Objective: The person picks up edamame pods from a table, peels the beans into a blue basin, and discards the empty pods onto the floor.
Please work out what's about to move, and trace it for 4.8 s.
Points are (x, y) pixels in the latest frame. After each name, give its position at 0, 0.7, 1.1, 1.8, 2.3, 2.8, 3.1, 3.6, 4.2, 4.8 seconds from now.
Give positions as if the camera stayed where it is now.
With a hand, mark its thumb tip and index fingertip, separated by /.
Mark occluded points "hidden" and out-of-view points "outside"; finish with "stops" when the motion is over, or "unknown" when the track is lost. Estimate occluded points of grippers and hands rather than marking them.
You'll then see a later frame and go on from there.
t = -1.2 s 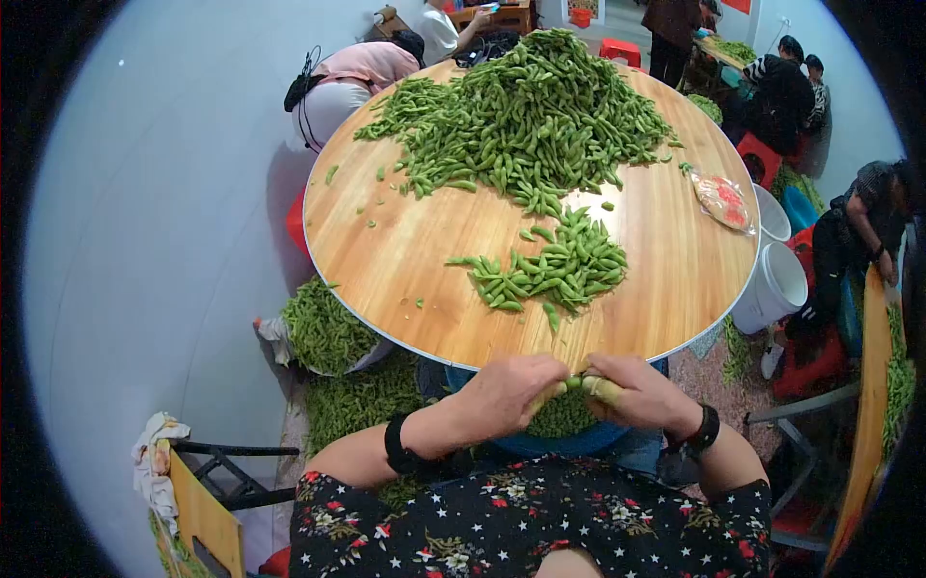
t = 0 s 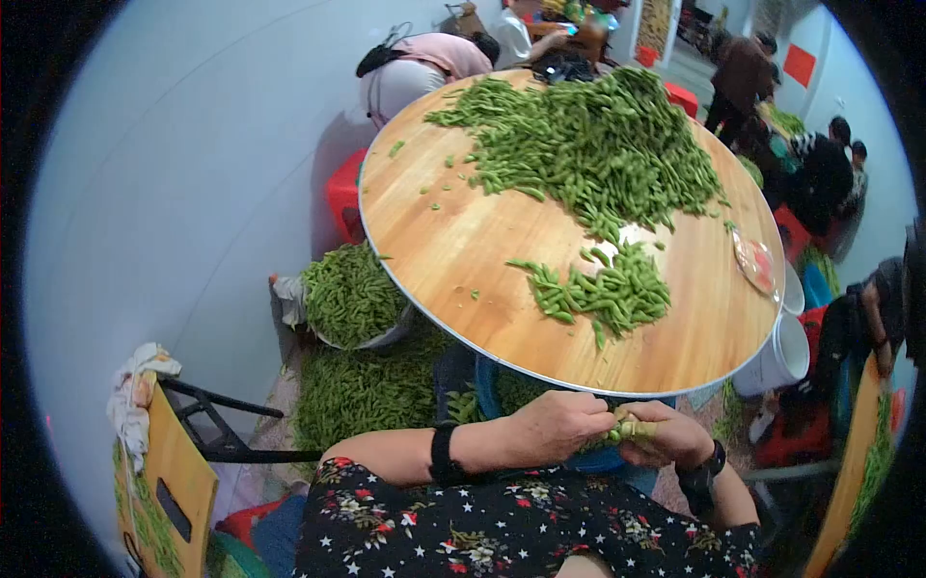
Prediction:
green edamame pod: (613, 433) (612, 391) hidden hidden hidden hidden hidden hidden hidden hidden
green edamame pod: hidden hidden hidden (610, 381) (607, 383) (602, 409) (601, 434) (598, 427) hidden hidden
green edamame pod: hidden hidden hidden hidden hidden hidden hidden hidden (602, 411) (610, 437)
left hand: (585, 433)/(602, 424) (609, 396)/(609, 377) (581, 375)/(600, 353) (597, 387)/(597, 376) (583, 391)/(583, 384) (580, 415)/(582, 405) (575, 442)/(587, 433) (588, 435)/(588, 428) (588, 417)/(592, 406) (583, 446)/(602, 434)
right hand: (624, 428)/(619, 439) (629, 388)/(625, 381) (610, 401)/(605, 391) (617, 400)/(613, 391) (612, 399)/(606, 389) (611, 416)/(607, 413) (614, 443)/(602, 448) (611, 440)/(604, 427) (619, 419)/(608, 415) (621, 433)/(612, 445)

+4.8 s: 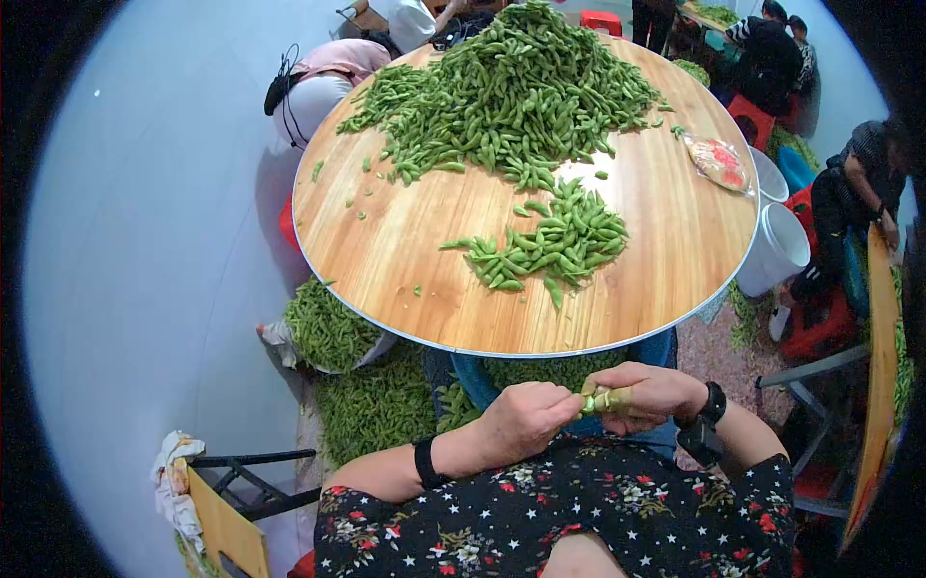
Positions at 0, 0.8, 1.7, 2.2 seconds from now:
left hand: (561, 419)/(577, 402) (570, 415)/(571, 409) (542, 177)/(545, 169) (516, 202)/(537, 186)
right hand: (596, 398)/(592, 411) (586, 398)/(578, 385) (601, 304)/(588, 289) (602, 299)/(584, 284)

